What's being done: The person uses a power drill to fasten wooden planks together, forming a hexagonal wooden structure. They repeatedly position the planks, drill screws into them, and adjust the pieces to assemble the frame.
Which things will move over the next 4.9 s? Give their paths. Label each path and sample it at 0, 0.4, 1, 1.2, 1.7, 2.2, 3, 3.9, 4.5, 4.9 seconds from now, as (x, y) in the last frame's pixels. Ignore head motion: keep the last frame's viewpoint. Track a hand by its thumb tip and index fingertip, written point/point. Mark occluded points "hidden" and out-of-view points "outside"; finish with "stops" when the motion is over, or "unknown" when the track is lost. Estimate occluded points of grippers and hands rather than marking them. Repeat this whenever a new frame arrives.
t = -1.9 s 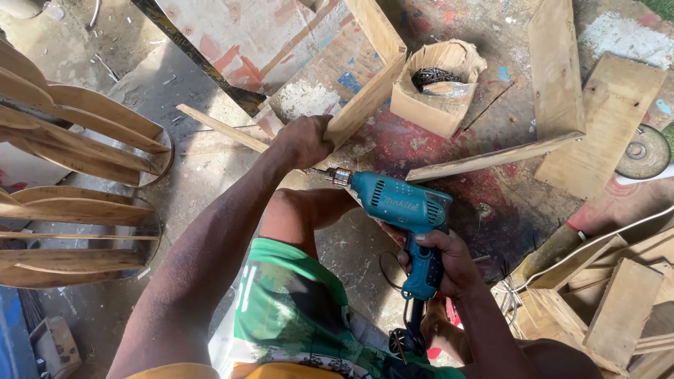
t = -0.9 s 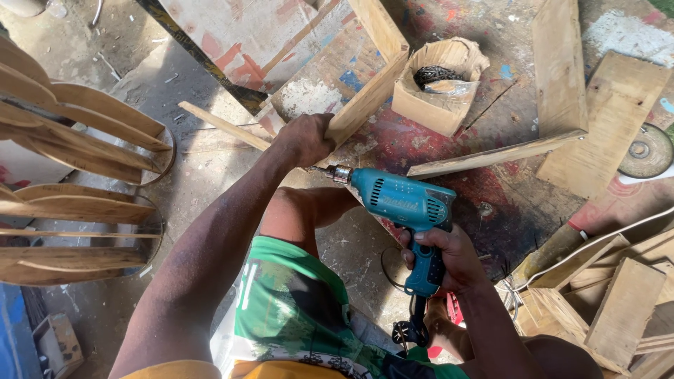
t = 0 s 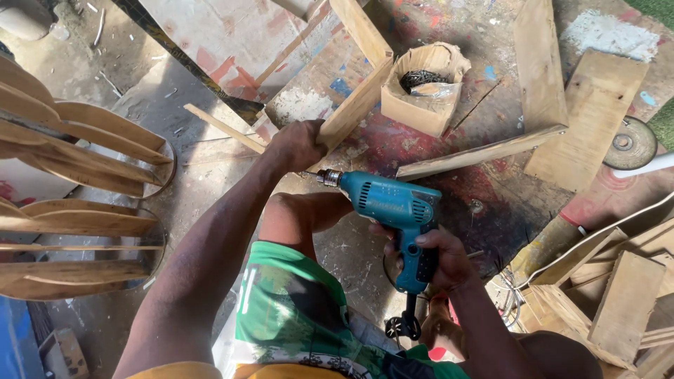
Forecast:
teal power drill: (398, 210) (399, 210) (400, 209) (400, 208) (446, 250) (627, 200) (585, 156) (584, 160) stops
three-plank wooden frame section: (349, 111) (350, 110) (350, 110) (350, 110) (348, 108) (329, 124) (284, 208) (329, 38) (350, 22) (345, 27)
two-plank wooden frame section: (543, 126) (543, 126) (543, 126) (543, 126) (543, 126) (543, 126) (543, 126) (543, 126) (543, 126) (525, 136)
left hand: (325, 149)/(326, 133) (324, 148)/(325, 134) (325, 148)/(327, 135) (324, 148)/(325, 134) (324, 151)/(322, 136) (298, 162)/(289, 136) (209, 174)/(249, 171) outside (390, 146)/(324, 122) (382, 158)/(330, 122)
right hand: (417, 244)/(383, 221) (407, 249)/(387, 224) (414, 240)/(391, 228) (414, 240)/(387, 224) (469, 301)/(434, 273) (615, 236)/(601, 191) (569, 179)/(595, 186) (558, 193)/(618, 195) (478, 173)/(488, 131) (424, 182)/(424, 175)

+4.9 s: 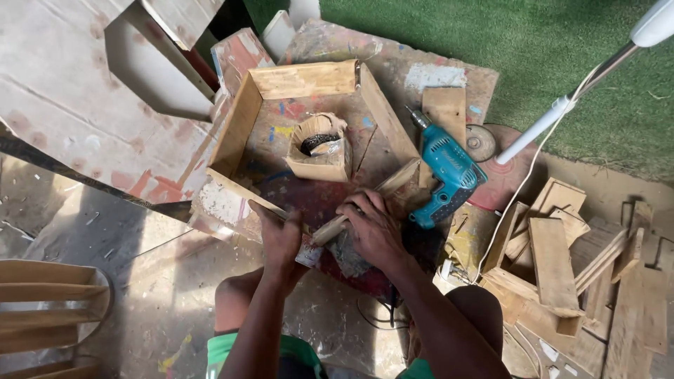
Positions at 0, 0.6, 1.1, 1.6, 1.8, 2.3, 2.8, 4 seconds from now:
three-plank wooden frame section: (236, 124) (232, 131) (235, 129) (235, 128) (237, 126) (236, 127) (227, 126) (223, 130)
two-plank wooden frame section: (405, 160) (413, 176) (415, 176) (420, 182) stops
left hand: (301, 213)/(249, 198) (286, 262)/(300, 209) (300, 248)/(310, 232) (311, 252)/(315, 234) (308, 249)/(317, 231) (307, 248)/(312, 234) (304, 240)/(308, 227) (305, 246)/(309, 229)
right hand: (342, 221)/(339, 215) (343, 234)/(338, 223) (338, 231)/(336, 221) (342, 233)/(336, 225) (344, 235)/(338, 225) (343, 237)/(336, 225) (337, 229)/(328, 221) (332, 233)/(320, 205)

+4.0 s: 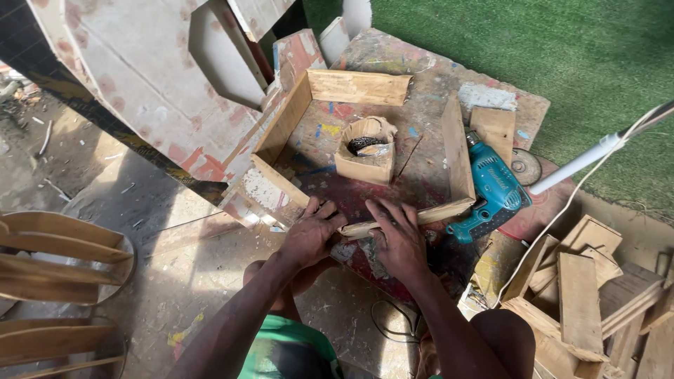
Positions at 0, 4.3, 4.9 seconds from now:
three-plank wooden frame section: (283, 118) (285, 122) (291, 88)
left hand: (340, 242)/(346, 226) (369, 70)/(363, 60) (325, 142)/(324, 133)
right hand: (373, 231)/(367, 202) (323, 210)/(331, 200) (330, 237)/(336, 195)

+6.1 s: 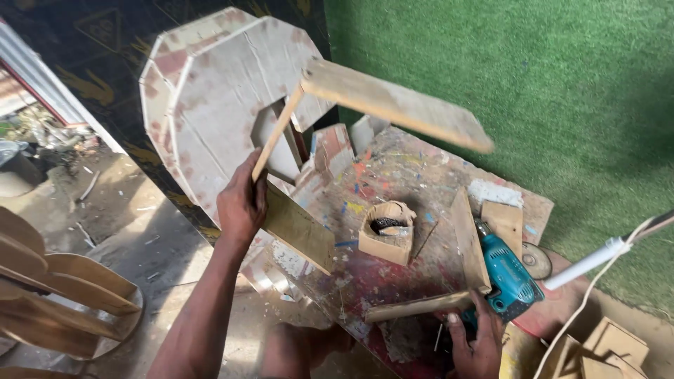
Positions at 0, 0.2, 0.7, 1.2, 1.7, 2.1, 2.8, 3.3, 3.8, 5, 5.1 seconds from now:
three-plank wooden frame section: (278, 132) (295, 145) (310, 168) (307, 172) (294, 178) (288, 197) (306, 231) (332, 236) (353, 229) (349, 240) (349, 241)
left hand: (262, 178)/(257, 151) (247, 202)/(257, 168) (253, 221)/(260, 186) (244, 220)/(259, 190) (247, 228)/(254, 198) (255, 217)/(259, 196) (265, 211)/(284, 210) (322, 214)/(323, 211) (377, 294)/(361, 273) (366, 281)/(357, 273) (363, 277)/(355, 268)
right hand: (455, 317)/(472, 291) (454, 318)/(471, 291) (459, 324)/(476, 297) (462, 322)/(475, 295) (465, 321)/(477, 295) (466, 327)/(487, 301) (424, 294)/(428, 276) (482, 267)/(499, 254) (499, 292)/(514, 297) unknown

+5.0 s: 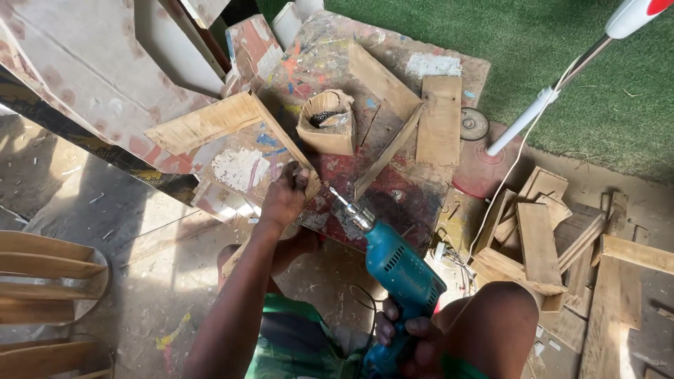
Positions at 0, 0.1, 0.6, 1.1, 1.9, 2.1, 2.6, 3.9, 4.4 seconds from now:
left hand: (307, 170)/(300, 167) (301, 165)/(295, 161) (344, 197)/(360, 190) (301, 189)/(309, 187) (309, 170)/(302, 178) stops

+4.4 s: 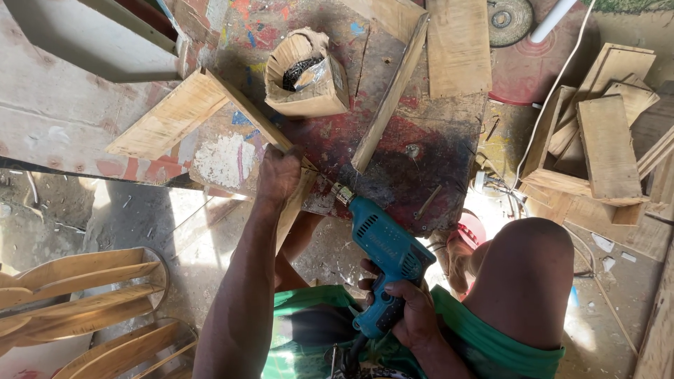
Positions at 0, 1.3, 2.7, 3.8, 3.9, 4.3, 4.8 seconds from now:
teal power drill: (391, 248) (391, 242) (447, 268) (460, 4) (458, 2) (460, 11) (462, 23)
three-plank wooden frame section: (253, 115) (252, 113) (248, 97) (238, 91) (238, 92) (239, 96) (248, 101)
left hand: (299, 146)/(291, 157) (299, 150)/(290, 161) (303, 105)/(308, 110) (269, 201)/(266, 181) (280, 200)/(276, 182) (305, 217)/(281, 184) (307, 241)/(281, 211)
right hand: (387, 286)/(379, 252) (388, 279)/(379, 267) (462, 320)/(427, 271) (474, 20)/(449, 18) (467, 14)/(460, 16) (468, 43)/(514, 17) (393, 162)/(345, 130)

